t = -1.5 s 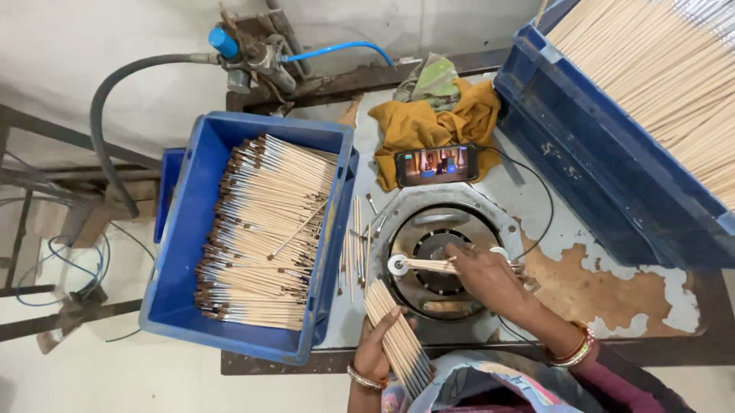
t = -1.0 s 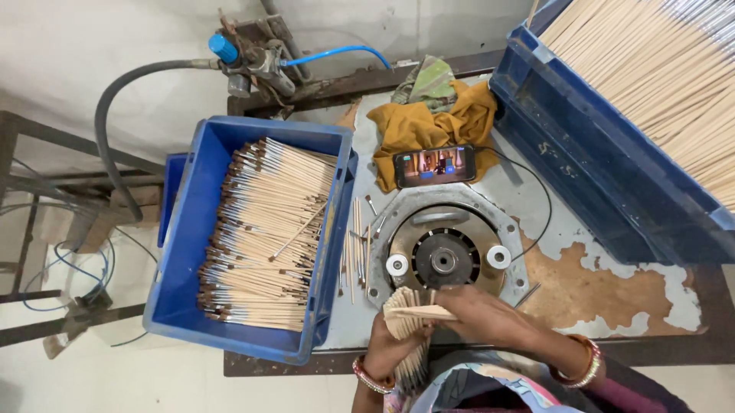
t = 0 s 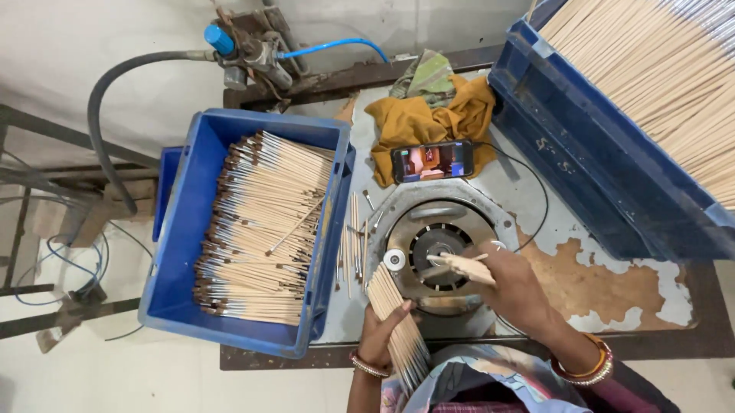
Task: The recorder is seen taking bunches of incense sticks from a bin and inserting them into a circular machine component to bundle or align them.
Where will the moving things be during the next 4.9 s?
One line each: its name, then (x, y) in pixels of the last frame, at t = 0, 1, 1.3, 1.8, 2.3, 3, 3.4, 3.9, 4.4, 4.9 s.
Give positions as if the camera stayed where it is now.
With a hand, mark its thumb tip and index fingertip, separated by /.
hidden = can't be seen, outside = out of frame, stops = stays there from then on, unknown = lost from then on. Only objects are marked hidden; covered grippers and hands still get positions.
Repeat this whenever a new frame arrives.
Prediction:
small bunch of wooden-handled brushes: (473, 271) (462, 263) (452, 265) (460, 263) (441, 305) (450, 273) (469, 269) (459, 275) (452, 276) (452, 277)
left hand: (413, 318)/(410, 304) (395, 309)/(396, 304) (404, 325)/(405, 317) (403, 313)/(403, 305) (418, 331)/(412, 310) (406, 327)/(407, 316) (406, 316)/(403, 308) (412, 325)/(403, 310) (423, 323)/(417, 308) (429, 329)/(419, 310)
right hand: (464, 284)/(456, 265) (460, 264)/(448, 249) (447, 275)/(440, 252) (456, 265)/(446, 245) (428, 308)/(429, 292) (448, 281)/(438, 261) (464, 274)/(455, 256) (455, 275)/(447, 252) (431, 283)/(436, 272) (432, 286)/(435, 279)

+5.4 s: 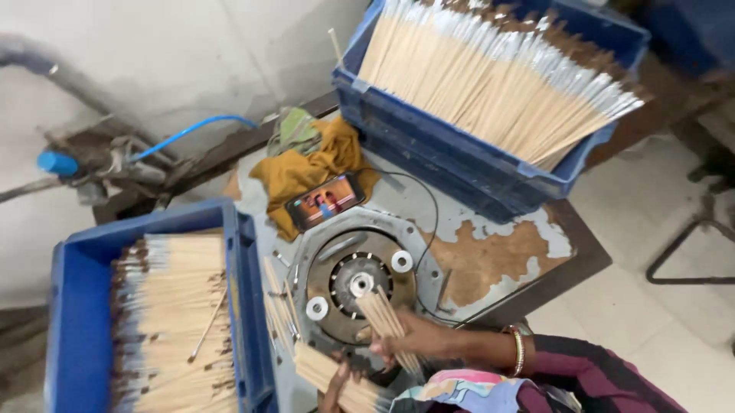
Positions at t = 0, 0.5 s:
small bunch of wooden-handled brushes: (388, 327) (559, 112)
left hand: (345, 366)/(339, 354) (340, 351)/(336, 348)
right hand: (377, 352)/(378, 349) (527, 136)/(520, 125)

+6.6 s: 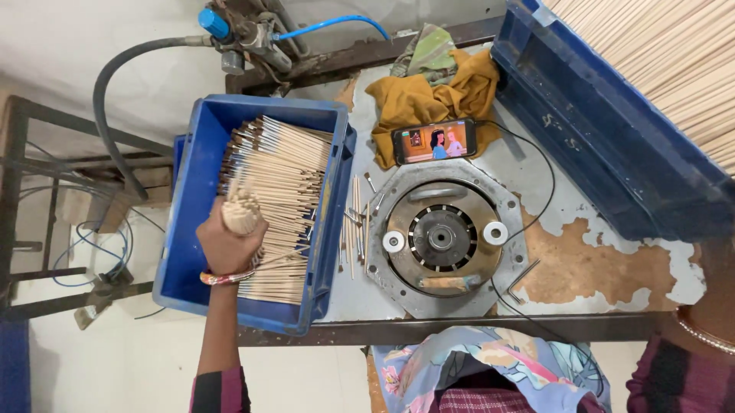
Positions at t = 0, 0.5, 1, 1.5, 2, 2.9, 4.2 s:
large bunch of wooden-handled brushes: (241, 213) (240, 227) (223, 236) (409, 323) (406, 321) (391, 325) (407, 317)
small bunch of wooden-handled brushes: hidden hidden hidden hidden hidden (450, 238) (458, 269)
left hand: (268, 222)/(245, 204) (250, 211)/(226, 208) (198, 222)/(206, 220) (403, 296)/(395, 270) (416, 313)/(408, 284) (391, 302)/(384, 284) (423, 308)/(411, 275)

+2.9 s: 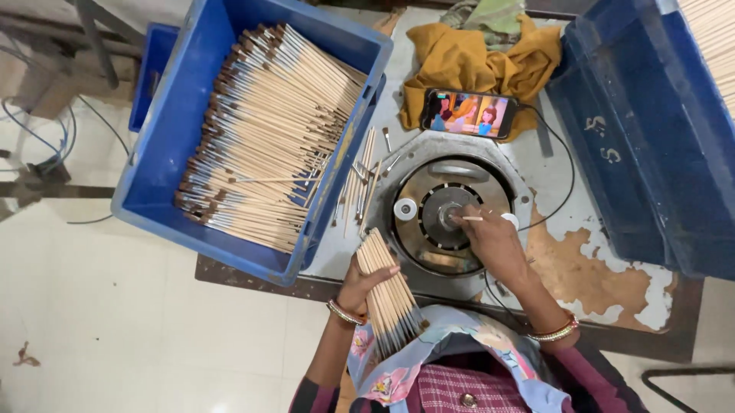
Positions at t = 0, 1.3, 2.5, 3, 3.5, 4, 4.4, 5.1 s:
large bunch of wooden-handled brushes: (388, 293) (408, 288) (388, 288) (408, 273) (391, 288) (402, 271) (395, 281) (389, 288)
small bunch of wooden-handled brushes: (474, 219) (483, 253) (461, 221) (445, 265) (466, 223) (495, 219) (465, 221) (459, 222)
left hand: (394, 269)/(388, 250) (427, 282)/(422, 247) (392, 261)/(387, 248) (428, 277)/(427, 244) (397, 268)/(391, 254) (417, 258)/(410, 244) (405, 270)/(401, 257) (398, 267)/(395, 254)
right hand: (460, 224)/(459, 215) (468, 254)/(462, 252) (472, 225)/(466, 210) (439, 272)/(443, 248) (471, 224)/(462, 211) (492, 237)/(484, 213) (466, 230)/(460, 211) (471, 224)/(463, 201)

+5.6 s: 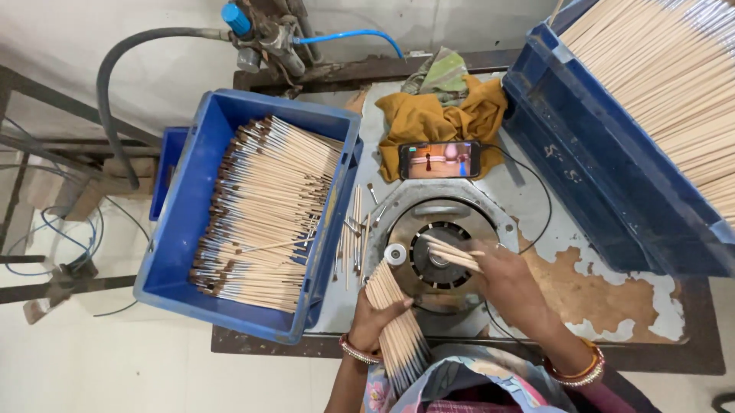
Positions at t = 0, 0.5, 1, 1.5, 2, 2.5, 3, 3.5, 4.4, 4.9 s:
large bunch of wooden-handled brushes: (397, 324) (399, 337) (395, 337) (400, 331) (391, 342) (398, 333) (400, 328) (393, 342) (393, 344) (401, 329)
small bunch of wooden-handled brushes: (467, 259) (449, 282) (444, 261) (444, 309) (448, 266) (462, 264) (443, 291) (452, 270) (452, 272) (473, 275)
left hand: (409, 310)/(405, 297) (411, 320)/(402, 300) (401, 320)/(397, 309) (419, 333)/(420, 298) (401, 328)/(394, 312) (411, 312)/(402, 298) (416, 322)/(408, 295) (394, 316)/(394, 311) (392, 318)/(390, 311) (412, 314)/(402, 294)
right hand: (461, 276)/(457, 258) (456, 286)/(434, 261) (458, 269)/(448, 247) (448, 319)/(438, 306) (453, 270)/(443, 257) (472, 266)/(464, 250) (436, 301)/(442, 277) (460, 272)/(448, 251) (459, 270)/(447, 252) (459, 294)/(456, 273)

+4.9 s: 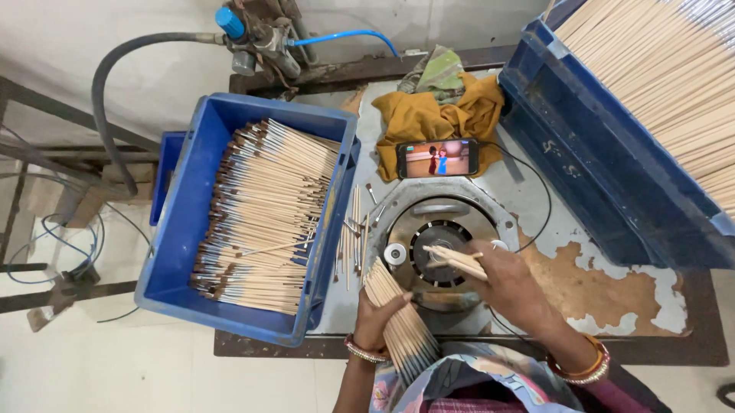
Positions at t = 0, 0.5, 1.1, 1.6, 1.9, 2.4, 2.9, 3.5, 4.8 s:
large bunch of wooden-handled brushes: (400, 320) (399, 335) (396, 332) (402, 325) (391, 330) (402, 327) (388, 338) (402, 336) (403, 327)
small bunch of wooden-handled brushes: (471, 265) (446, 272) (450, 259) (457, 288) (453, 258) (445, 301) (449, 265) (462, 270) (434, 301)
left hand: (410, 306)/(401, 286) (404, 312)/(395, 294) (392, 306)/(390, 298) (420, 321)/(417, 284) (400, 312)/(393, 303) (421, 323)/(416, 289) (398, 321)/(392, 309) (405, 309)/(403, 302) (418, 316)/(411, 291)
right hand: (457, 285)/(454, 264) (450, 269)/(440, 248) (456, 262)/(446, 242) (452, 300)/(440, 281) (457, 263)/(448, 241) (442, 315)/(438, 299) (451, 266)/(445, 251) (461, 266)/(447, 249) (428, 300)/(427, 279)

